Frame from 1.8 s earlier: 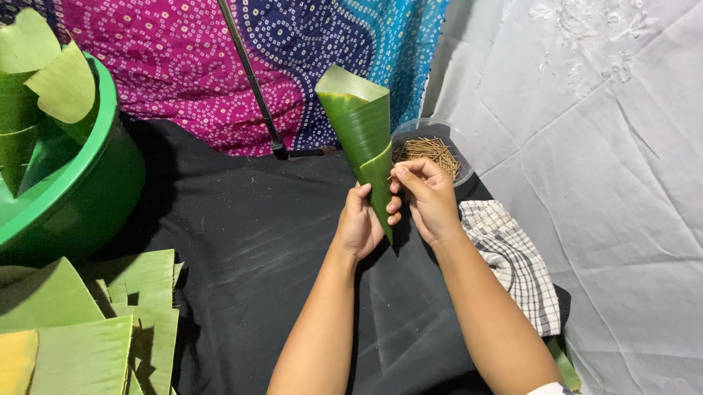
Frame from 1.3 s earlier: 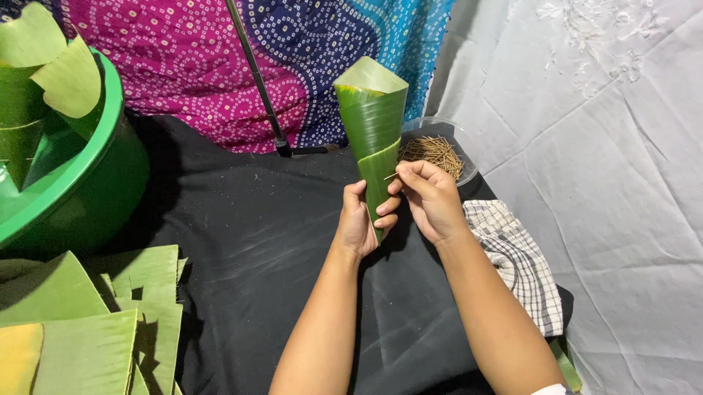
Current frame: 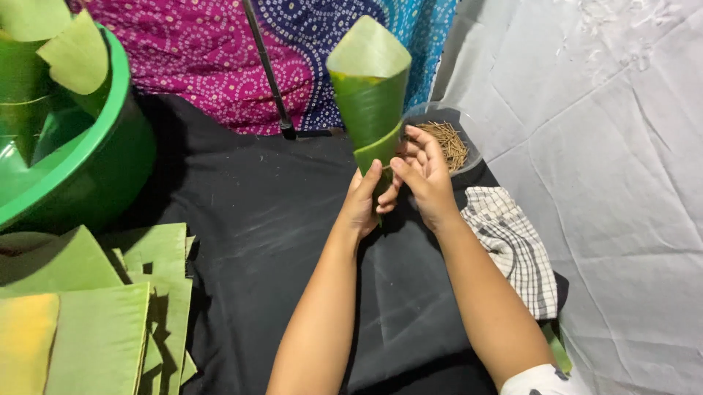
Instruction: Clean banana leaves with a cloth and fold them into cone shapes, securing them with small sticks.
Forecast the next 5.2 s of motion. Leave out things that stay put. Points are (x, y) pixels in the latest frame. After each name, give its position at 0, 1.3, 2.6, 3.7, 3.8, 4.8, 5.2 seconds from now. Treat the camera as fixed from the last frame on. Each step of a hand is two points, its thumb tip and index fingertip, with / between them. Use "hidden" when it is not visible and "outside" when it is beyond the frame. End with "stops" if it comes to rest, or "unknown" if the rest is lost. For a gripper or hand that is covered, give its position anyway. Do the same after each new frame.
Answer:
rolled banana leaf cone: (372, 115) (288, 206) (269, 163) (260, 177) (264, 171) (332, 194) (280, 165)
left hand: (379, 158)/(388, 158) (319, 236)/(310, 220) (295, 186)/(278, 176) (282, 188)/(303, 181) (285, 190)/(308, 186) (328, 210)/(282, 184) (313, 206)/(278, 189)
right hand: (394, 160)/(408, 130) (340, 257)/(346, 231) (333, 213)/(341, 190) (326, 222)/(329, 201) (325, 220)/(323, 198) (330, 219)/(335, 228) (320, 225)/(320, 206)

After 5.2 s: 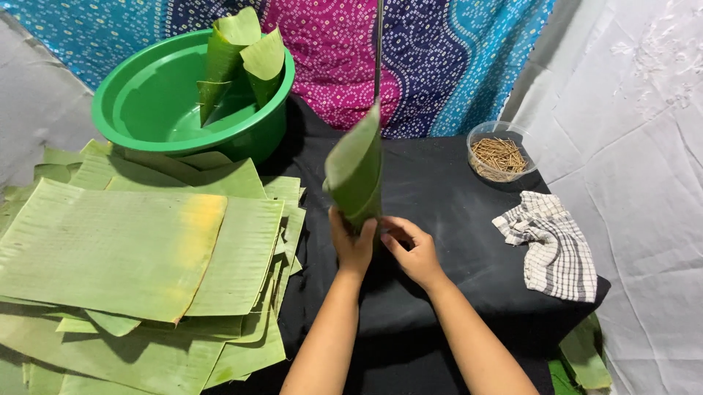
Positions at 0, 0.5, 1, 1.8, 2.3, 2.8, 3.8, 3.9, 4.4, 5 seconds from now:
rolled banana leaf cone: (357, 176) (397, 207) (322, 118) (261, 80) (247, 91) stops
green banana leaf sheet with a thin yellow edge: (234, 257) (234, 257) (234, 257) (234, 257) (234, 257) (234, 257) (332, 243) (377, 255) (444, 303) (462, 336)
white checkered cloth: (551, 244) (551, 244) (551, 244) (551, 244) (551, 244) (551, 244) (551, 244) (551, 244) (555, 264) (647, 250)
left hand: (375, 217)/(347, 198) (378, 217)/(391, 229) (330, 204)/(291, 145) (264, 117)/(256, 93) (229, 172)/(229, 142) (239, 236)/(239, 213) (260, 349)/(233, 280) (262, 328)/(245, 294) (364, 322)/(357, 296) (325, 330)/(342, 297)
right hand: (379, 235)/(381, 219) (436, 201)/(453, 157) (384, 131)/(372, 105) (292, 86)/(292, 85) (301, 114)/(302, 83) (325, 186)/(314, 179) (430, 181)/(427, 175) (467, 186)/(464, 182) (551, 248)/(570, 228) (650, 277)/(641, 270)

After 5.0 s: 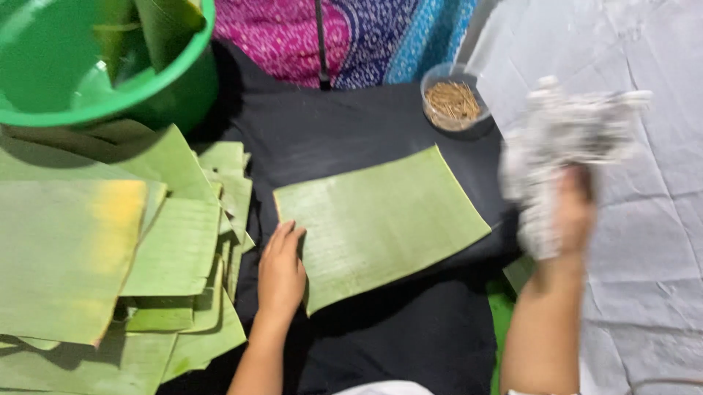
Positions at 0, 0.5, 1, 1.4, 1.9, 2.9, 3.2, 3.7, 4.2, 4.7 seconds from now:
green banana leaf sheet with a thin yellow edge: (377, 227) (377, 227) (377, 227) (377, 227) (377, 227) (377, 227) (382, 206) (383, 202) (370, 190) (370, 190)
white checkered cloth: (560, 154) (320, 221) (383, 198) (395, 215) (333, 208) (532, 168) (532, 168) (532, 168) (488, 131) (318, 187)
left hand: (288, 260)/(301, 229) (290, 255)/(266, 217) (284, 256)/(273, 211) (279, 257)/(273, 213) (290, 249)/(277, 213) (340, 299)/(323, 244) (305, 268)/(317, 254) (263, 185)/(278, 172) (300, 232)/(292, 208) (292, 237)/(280, 217)
right hand: (564, 180)/(558, 175) (298, 245)/(291, 212) (353, 222)/(365, 183) (364, 240)/(362, 205) (300, 241)/(292, 210) (460, 230)/(448, 196) (465, 235)/(457, 226) (464, 130)/(459, 124) (481, 165)/(486, 154) (311, 214)/(309, 198)

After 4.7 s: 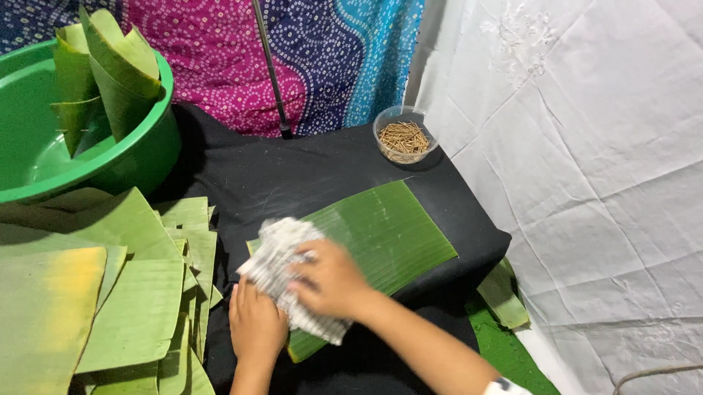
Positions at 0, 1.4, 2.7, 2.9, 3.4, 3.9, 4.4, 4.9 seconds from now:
white checkered cloth: (294, 276) (421, 234) (399, 246) (355, 270) (379, 249) (322, 274) (380, 232) (436, 216)
left hand: (275, 308)/(261, 289) (266, 288)/(257, 267) (265, 287)/(253, 265) (265, 286)/(252, 264) (263, 287)/(250, 264) (265, 291)/(255, 271) stops
right hand: (292, 287)/(289, 270) (377, 237)/(380, 210) (358, 241)/(368, 208) (311, 276)/(311, 239) (345, 250)/(346, 219) (296, 286)/(290, 254) (349, 235)/(351, 206) (410, 220)/(414, 188)

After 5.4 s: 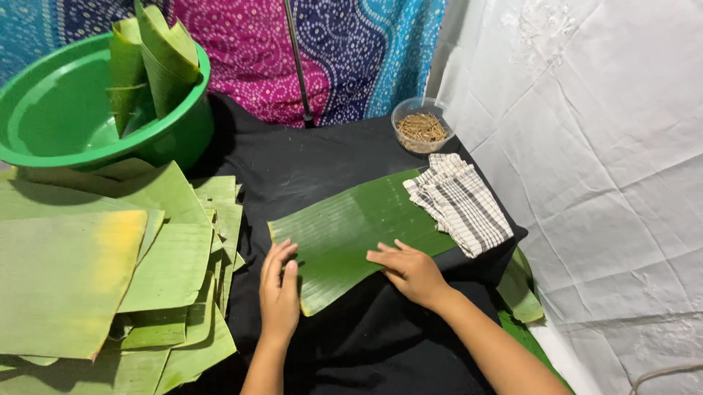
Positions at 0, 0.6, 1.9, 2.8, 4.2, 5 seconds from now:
green banana leaf sheet with a thin yellow edge: (354, 236) (356, 236) (348, 237) (347, 235) (409, 197) (370, 205)
left hand: (292, 263)/(299, 247) (319, 283)/(305, 264) (354, 222)/(339, 201) (353, 221)/(337, 200) (329, 204)/(329, 190) (298, 235)/(291, 251)
right hand: (383, 270)/(368, 256) (370, 295)/(358, 280) (431, 293)/(435, 276) (522, 275)/(521, 287) (441, 261)/(437, 244) (453, 201)/(448, 187)

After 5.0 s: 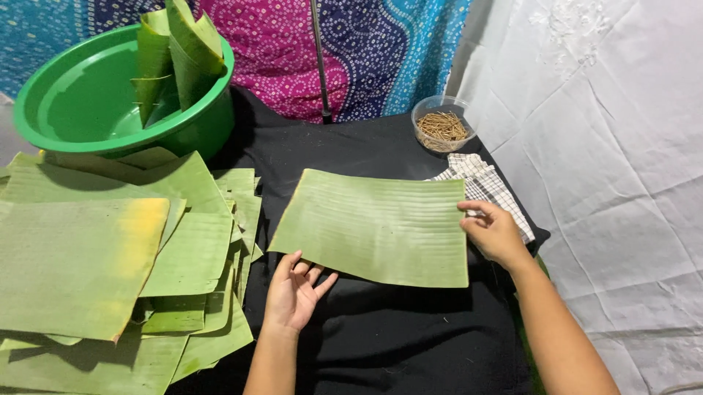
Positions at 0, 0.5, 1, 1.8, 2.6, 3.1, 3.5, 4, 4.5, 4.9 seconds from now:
green banana leaf sheet with a thin yellow edge: (376, 227) (372, 226) (366, 265) (381, 269) (380, 265) (393, 270) (384, 268) (395, 251) (408, 271) (398, 274)
left hand: (302, 254)/(293, 271) (322, 257)/(311, 247) (311, 244)/(312, 243) (348, 277)/(304, 236) (333, 287)/(330, 258) (318, 311)/(351, 268) (328, 271)/(342, 260) (300, 245)/(311, 225) (366, 312)/(381, 237) (372, 331)/(394, 299)
right hand: (462, 223)/(458, 207) (401, 243)/(397, 241) (401, 232)/(398, 249) (414, 239)/(417, 228) (442, 241)/(451, 222) (443, 181)/(440, 203) (423, 237)/(414, 222) (406, 277)/(398, 267) (415, 308)/(399, 297) (441, 298)/(427, 291)

